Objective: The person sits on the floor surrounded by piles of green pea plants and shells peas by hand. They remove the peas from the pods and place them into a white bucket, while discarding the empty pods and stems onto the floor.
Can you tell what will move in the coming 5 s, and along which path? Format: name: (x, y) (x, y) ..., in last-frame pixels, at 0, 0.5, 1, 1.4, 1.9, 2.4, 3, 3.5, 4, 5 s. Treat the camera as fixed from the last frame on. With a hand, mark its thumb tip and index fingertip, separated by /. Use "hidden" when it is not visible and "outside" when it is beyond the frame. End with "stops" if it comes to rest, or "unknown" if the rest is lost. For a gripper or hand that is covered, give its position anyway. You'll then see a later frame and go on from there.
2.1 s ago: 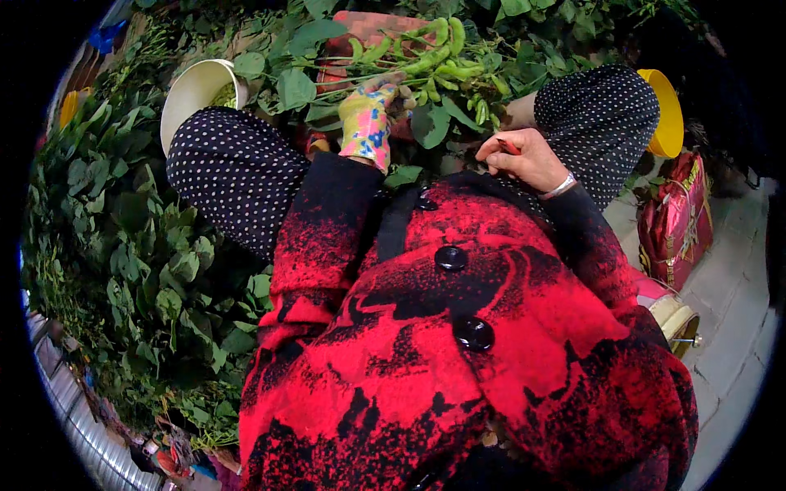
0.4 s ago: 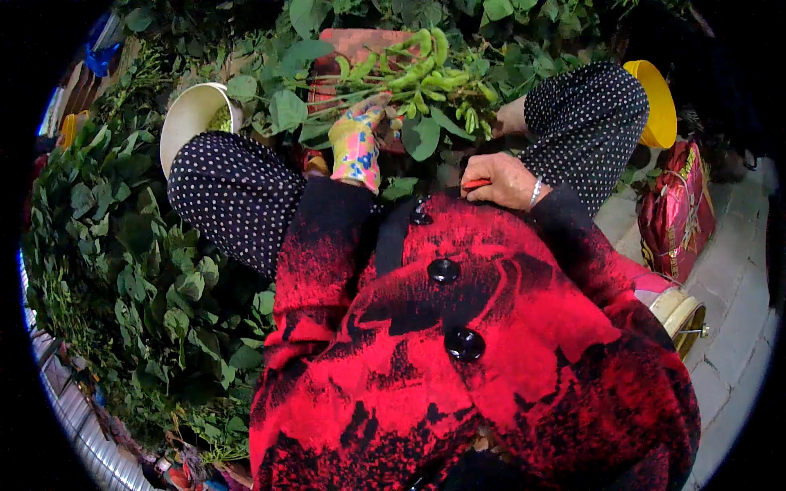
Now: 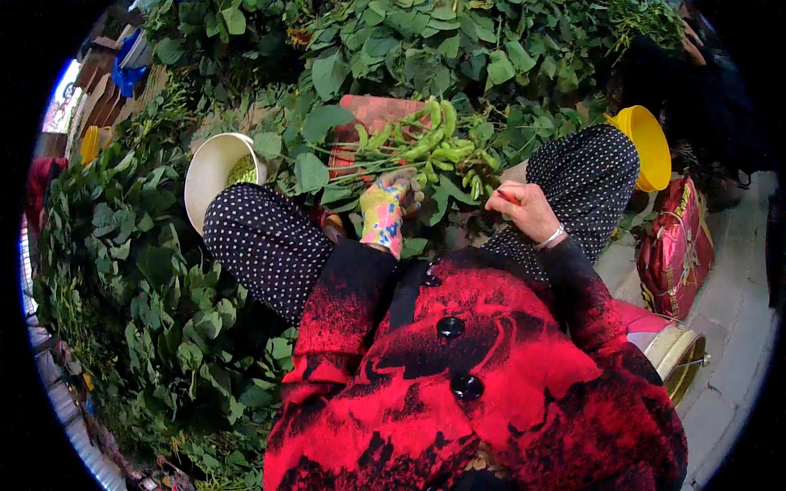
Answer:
leafy pea plant with many pods: (411, 150) (408, 150) (404, 156) (408, 160) (406, 165) (409, 161) (408, 165) (408, 165) (408, 165) (395, 168)
small red shelling blade: (506, 196) (481, 159) (450, 172) (435, 193) (434, 199) (437, 198) (443, 196) hidden hidden (444, 150)
left hand: (404, 178)/(410, 172) (426, 178)/(437, 173) (416, 176)/(429, 178) (417, 180)/(423, 178) (416, 180)/(421, 180) (416, 181)/(420, 180) (430, 190)/(425, 192) (420, 186)/(421, 188) (419, 186)/(417, 193) (402, 209)/(421, 205)
right hand: (493, 204)/(495, 207) (474, 164)/(466, 136) (440, 177)/(453, 175) (434, 200)/(434, 207) (434, 206)/(426, 197) (436, 206)/(431, 197) (438, 205)/(428, 193) (436, 203)/(428, 194) (436, 211)/(430, 197) (447, 153)/(437, 141)

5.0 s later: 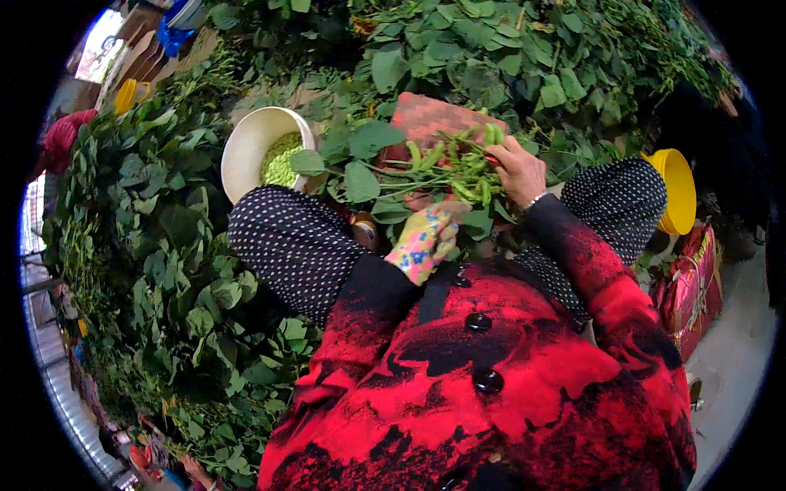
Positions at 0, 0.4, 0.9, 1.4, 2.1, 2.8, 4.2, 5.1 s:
leafy pea plant with many pods: (445, 169) (459, 167) (463, 166) (462, 170) (463, 169) (463, 169) (458, 165) (450, 168)
small red shelling blade: (494, 161) (505, 187) (493, 201) (488, 208) (490, 212) (492, 209) (518, 164) (506, 196)
left hand: (447, 210)/(465, 210) (474, 192)/(484, 194) (473, 194)/(474, 203) (474, 195)/(475, 196) (469, 195)/(481, 196) (478, 192)/(478, 198) (478, 188)/(491, 192) (491, 177)/(491, 177)
right hand: (496, 165)/(489, 152) (498, 190)/(503, 182) (484, 202)/(492, 211) (487, 216)/(481, 209) (485, 219)/(481, 206) (491, 219)/(487, 213) (512, 172)/(515, 172) (504, 206)/(496, 192)

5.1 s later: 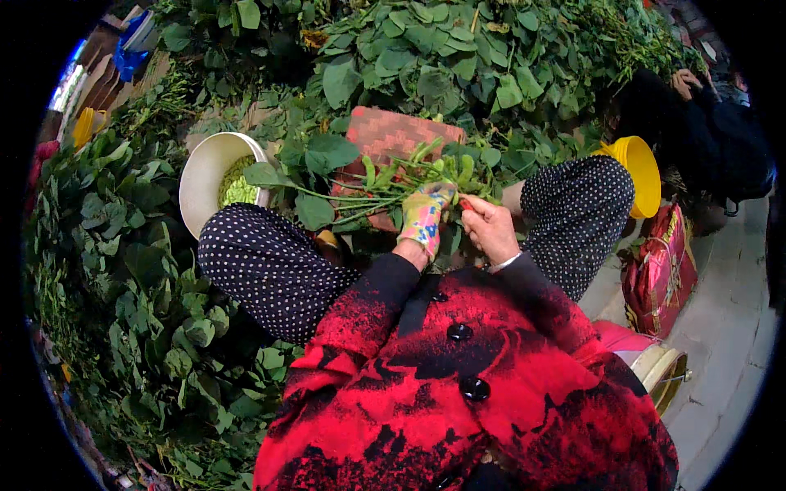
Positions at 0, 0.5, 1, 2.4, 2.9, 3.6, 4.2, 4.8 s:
small red shelling blade: (467, 204) (467, 203) (472, 201) (462, 218) (469, 234) (540, 208) (462, 219) (463, 181)
left hand: (450, 186)/(450, 186) (444, 187)/(451, 189) (453, 189)/(454, 188) (437, 206)/(441, 208) (446, 224)/(451, 225) (451, 216)/(462, 209) (444, 196)/(450, 190) (442, 201)/(442, 193)
right hand: (466, 215)/(457, 201) (465, 212)/(458, 202) (470, 210)/(461, 199) (442, 226)/(454, 215) (459, 242)/(467, 233) (528, 184)/(523, 182) (459, 218)/(460, 210) (462, 185)/(450, 169)

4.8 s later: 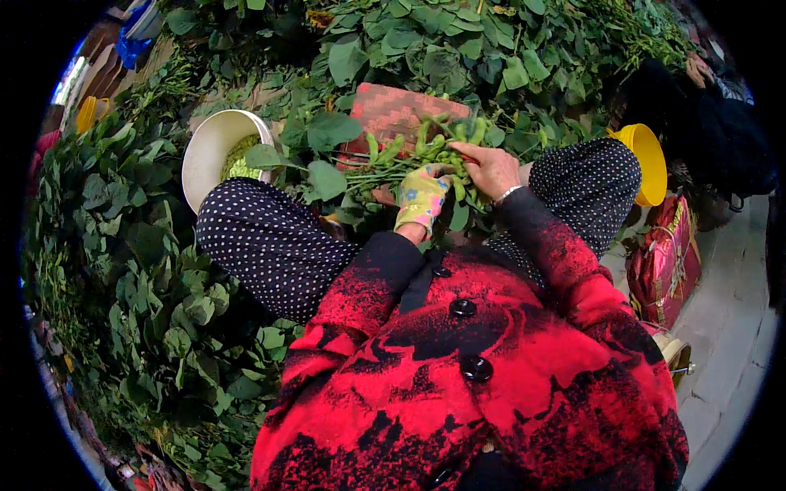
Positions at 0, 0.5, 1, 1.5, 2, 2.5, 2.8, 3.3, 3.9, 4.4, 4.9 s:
small red shelling blade: (468, 158) (481, 160) (479, 166) (492, 165) (511, 177) (474, 192) (471, 197) (465, 199) (466, 204) (473, 204) (471, 198)
left hand: (447, 179)/(447, 170) (445, 176)/(447, 172) (446, 175)/(451, 173) (463, 179)/(471, 186) (466, 176)/(476, 172) (456, 177)/(459, 175) (457, 176)/(456, 180) (450, 178)/(446, 181) (449, 182)/(451, 186) (460, 192)/(449, 191) (454, 191)/(454, 189)
right hand: (467, 162)/(456, 146) (476, 166)/(470, 145) (478, 170)/(479, 162) (479, 172)/(482, 174) (492, 177)/(493, 182) (474, 199)/(465, 192) (471, 208)/(463, 191) (466, 211)/(456, 195) (466, 213)/(455, 199) (469, 212)/(457, 196) (470, 210)/(465, 195)

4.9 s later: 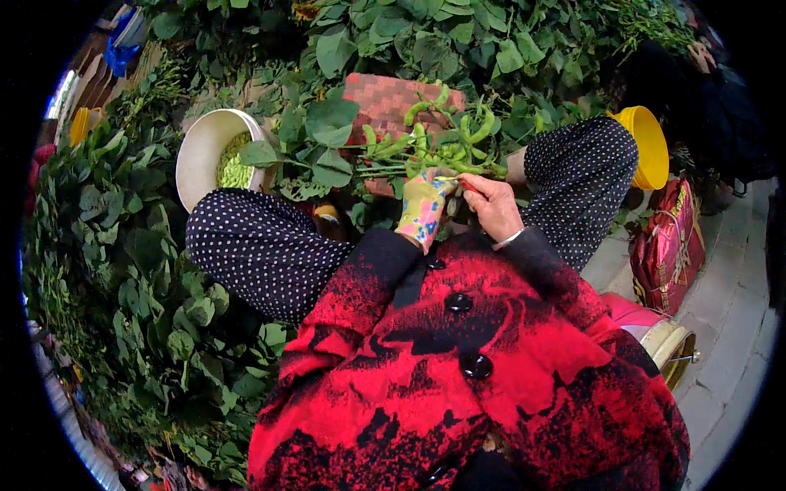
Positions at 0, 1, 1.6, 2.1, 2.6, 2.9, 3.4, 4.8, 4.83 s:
leafy pea plant with many pods: (420, 147) (421, 146) (427, 119) (429, 119) (426, 134) (418, 136) (409, 134) (582, 105) (595, 113)
small red shelling blade: (467, 185) (480, 144) (487, 121) (491, 115) (489, 107) (471, 113) (435, 126) hidden hidden
left hand: (449, 179)/(449, 177) (441, 172)/(449, 170) (459, 141)/(451, 125) (451, 131)/(453, 127) (402, 152)/(412, 145) (381, 158)/(393, 156) (400, 163)/(410, 162) (355, 132)/(364, 127) (351, 128)/(359, 122)
right hand: (466, 197)/(461, 182) (468, 151)/(480, 156) (472, 131)/(479, 131) (471, 121)/(479, 123) (475, 112)/(480, 109) (460, 123)/(465, 125) (421, 134)/(434, 145) (639, 156)/(642, 145) (642, 161)/(645, 150)

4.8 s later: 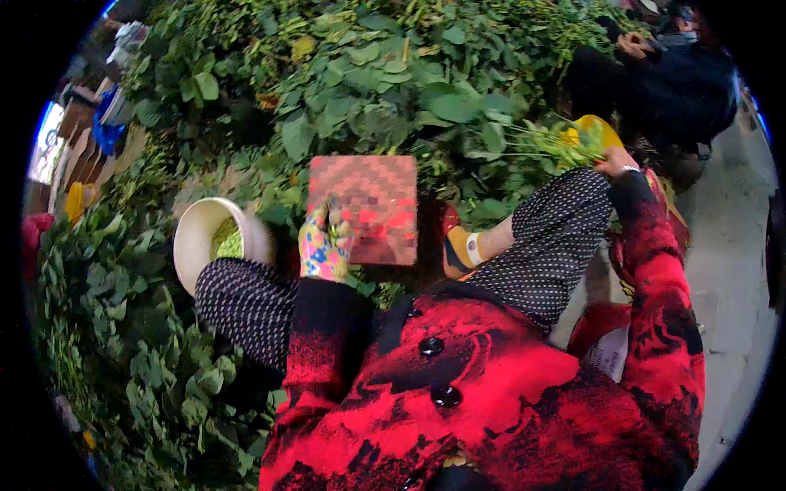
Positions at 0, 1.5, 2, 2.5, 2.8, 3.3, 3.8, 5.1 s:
red woven-pattern stool: (364, 210) (364, 210) (365, 212) (376, 244) (380, 250) stops
white bucket of peas: (221, 238) (221, 238) (221, 238) (221, 238) (221, 238) (219, 237) (218, 202) (218, 202)
small leafy pea stalk: hidden hidden hidden (397, 78) (412, 58) (369, 261) (374, 283) (374, 283)
handful of loose leaves and stems: hidden hidden hidden hidden hidden hidden (305, 210) (263, 160)
left hand: (321, 205)/(328, 199) (191, 263)/(185, 255) (318, 210)/(312, 209) (339, 254)/(335, 255) (339, 256)/(333, 257) (238, 207)/(240, 203) (308, 224)/(294, 224) (235, 150)/(246, 154)
right hand: (594, 169)/(595, 157) (439, 181)/(427, 156) (430, 181)/(425, 168) (446, 64)/(444, 55) (431, 66)/(430, 59) (399, 269)/(398, 254) (414, 161)/(415, 147) (270, 165)/(258, 159)

